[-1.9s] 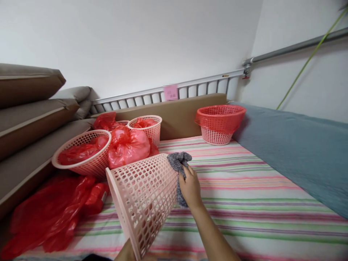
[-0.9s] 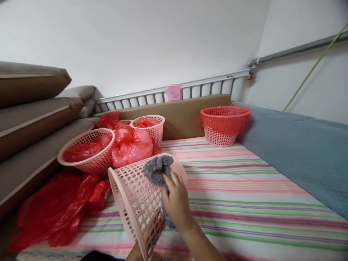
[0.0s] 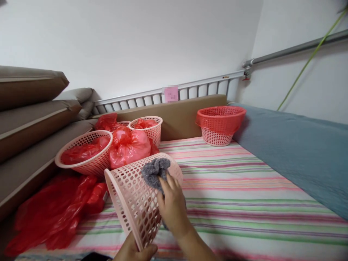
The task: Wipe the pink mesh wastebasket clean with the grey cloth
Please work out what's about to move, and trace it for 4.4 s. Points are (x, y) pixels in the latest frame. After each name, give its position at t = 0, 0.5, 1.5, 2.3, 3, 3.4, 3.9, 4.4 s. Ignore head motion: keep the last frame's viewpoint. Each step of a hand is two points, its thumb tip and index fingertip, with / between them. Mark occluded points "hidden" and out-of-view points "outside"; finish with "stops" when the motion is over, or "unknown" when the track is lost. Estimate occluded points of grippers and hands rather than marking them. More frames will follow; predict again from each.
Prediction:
pink mesh wastebasket: (141, 197) (141, 199) (143, 195) (138, 199) (142, 190) (144, 182) (143, 180) (141, 182)
grey cloth: (156, 175) (151, 177) (139, 184) (170, 185) (199, 187) (197, 177) (191, 168) (187, 161)
left hand: (156, 243)/(157, 207) (157, 253)/(158, 213) (160, 248)/(164, 219) (157, 251)/(175, 212) (161, 228)/(173, 207) (176, 221)/(175, 197) (168, 201)/(170, 185) (171, 203)/(170, 198)
right hand: (163, 192)/(158, 176) (160, 191)/(154, 175) (153, 200)/(143, 184) unknown

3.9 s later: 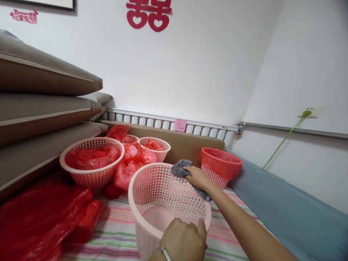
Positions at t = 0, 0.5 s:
grey cloth: (216, 209) (209, 200)
left hand: (201, 243)/(200, 223) (208, 247)/(203, 240)

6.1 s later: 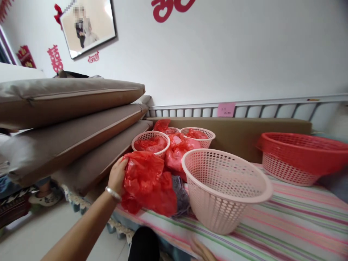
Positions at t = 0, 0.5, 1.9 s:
red plastic bag: (148, 183) (170, 213) (225, 253)
left hand: (130, 156)/(132, 155) (130, 212)/(129, 207) (161, 215)/(160, 220)

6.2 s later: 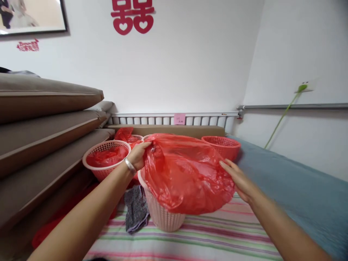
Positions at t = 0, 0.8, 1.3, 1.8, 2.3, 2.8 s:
pink mesh wastebasket: (165, 207) (165, 207) (165, 207) (165, 207) (168, 186) (173, 183)
red plastic bag: (185, 174) (180, 184) (166, 175) (170, 180) (169, 176) (175, 183)
left hand: (153, 143)/(157, 145) (168, 165)/(169, 166) (142, 154)/(146, 160) (145, 158)/(145, 157) (144, 158)/(142, 156) (146, 159)/(145, 159)
right hand: (219, 162)/(218, 156) (200, 160)/(198, 152) (193, 144)/(185, 151) (187, 160)/(184, 157) (189, 158)/(184, 154) (190, 157)/(186, 155)

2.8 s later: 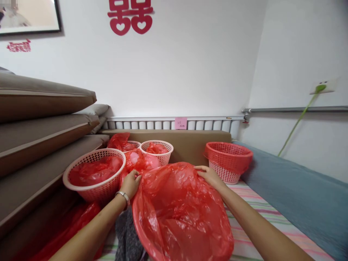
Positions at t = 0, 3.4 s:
pink mesh wastebasket: (181, 216) (172, 248)
red plastic bag: (181, 210) (171, 239)
left hand: (142, 175)/(141, 175) (129, 201)/(134, 196)
right hand: (197, 173)/(193, 169) (214, 201)/(207, 200)

